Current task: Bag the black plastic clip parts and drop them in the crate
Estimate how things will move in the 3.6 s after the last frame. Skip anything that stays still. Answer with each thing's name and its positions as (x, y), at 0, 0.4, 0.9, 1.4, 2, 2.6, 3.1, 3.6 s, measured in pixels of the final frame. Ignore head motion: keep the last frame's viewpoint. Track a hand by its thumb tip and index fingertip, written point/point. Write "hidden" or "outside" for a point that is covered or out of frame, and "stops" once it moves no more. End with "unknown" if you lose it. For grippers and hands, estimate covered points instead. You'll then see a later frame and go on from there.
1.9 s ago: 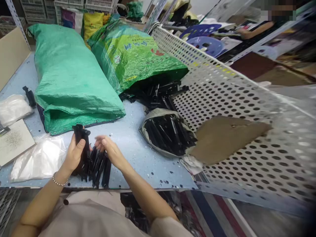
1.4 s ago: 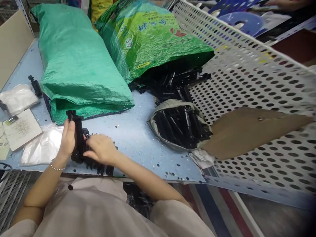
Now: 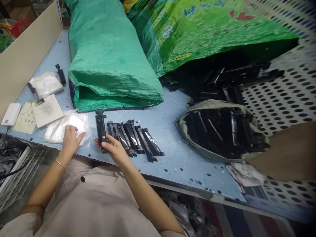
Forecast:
black clip bundle: (101, 130) (90, 125) (90, 124) (92, 125) (92, 142) hidden hidden hidden
black clip bundle: (115, 135) (115, 135) (115, 135) (115, 135) (115, 135) (115, 135) (115, 135) (101, 135)
small clear plastic bag: hidden (77, 131) (78, 132) (79, 131) (87, 135) hidden hidden hidden
left hand: (85, 133)/(79, 130) (80, 131)/(81, 134) (81, 131)/(81, 133) (69, 134)/(77, 130) (78, 138)/(84, 125) (81, 135)/(81, 131) (76, 131)/(76, 132) (71, 128)/(69, 127)
right hand: (101, 141)/(99, 136) (94, 134)/(91, 133) (94, 131)/(92, 131) (98, 130)/(94, 129) (99, 145)/(93, 143) unknown

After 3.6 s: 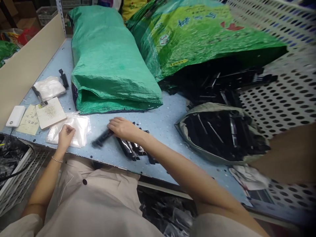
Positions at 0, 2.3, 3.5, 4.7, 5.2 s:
black clip bundle: (128, 149) (128, 149) (94, 132) (135, 146) (174, 199)
small clear plastic bag: hidden (85, 131) (86, 133) (120, 139) (160, 192)
left hand: (74, 130)/(71, 129) (90, 138)/(90, 140) (90, 141)/(87, 143) (108, 151)/(116, 145) (105, 160)/(114, 155)
right hand: (112, 131)/(109, 130) (183, 233)/outside (95, 137)/(95, 138) (131, 150)/(125, 140) (180, 205)/(185, 211)

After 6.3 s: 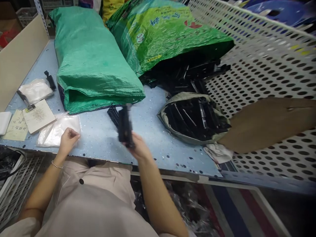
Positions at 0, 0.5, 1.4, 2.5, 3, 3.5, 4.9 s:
black clip bundle: (125, 126) (105, 130) (107, 134) (202, 223) hidden hidden hidden
small clear plastic bag: (73, 130) (90, 135) (106, 131) (207, 225) hidden hidden hidden
small clear plastic bag: hidden hidden hidden hidden hidden (156, 182) (87, 133)
left hand: (80, 136)/(75, 134) (77, 138)/(81, 137) (96, 149)/(107, 140) (74, 132)/(73, 128) (76, 135)/(76, 131) unknown
right hand: (123, 132)/(120, 135) (107, 136)/(106, 136) (106, 141)/(107, 134) (208, 215)/(205, 220) (137, 183)/(140, 182) (155, 182)/(155, 179) (88, 131)/(93, 122)

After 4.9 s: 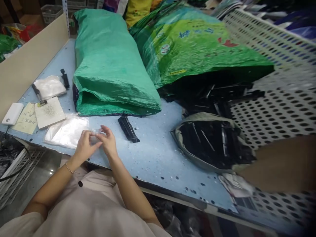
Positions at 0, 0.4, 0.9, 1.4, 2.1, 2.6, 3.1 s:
black clip bundle: (129, 129) (129, 129) (129, 129) (126, 136) (121, 143) (163, 199) outside
small clear plastic bag: (95, 137) (101, 135) (105, 136) (107, 136) (119, 139) (160, 195) outside
left hand: (93, 139)/(91, 135) (100, 137)/(97, 137) (91, 134)/(99, 130) (96, 133)/(101, 129) (109, 147)/(122, 141) (115, 173)/(129, 169) (107, 158)/(115, 155)
right hand: (97, 134)/(102, 127) (103, 134)/(107, 127) (118, 125)/(121, 121) (130, 142)/(129, 135) (123, 152)/(122, 149) unknown

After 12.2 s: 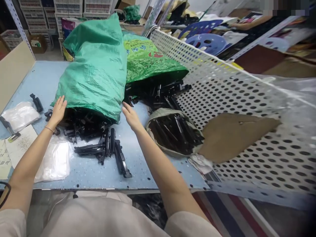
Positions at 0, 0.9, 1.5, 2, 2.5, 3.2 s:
teal woven sack: (95, 71) (94, 96) stops
black plastic clip part: (122, 160) (112, 155) (86, 165) (83, 169) (84, 165) (88, 172)
black plastic clip part: (89, 151) (89, 151) (89, 151) (89, 151) (96, 146) (87, 160)
right hand: (122, 107)/(121, 102) (118, 172)/(117, 158) (99, 159)/(98, 162) (94, 169)/(97, 169) (98, 156)/(96, 154) (97, 159)/(97, 157)

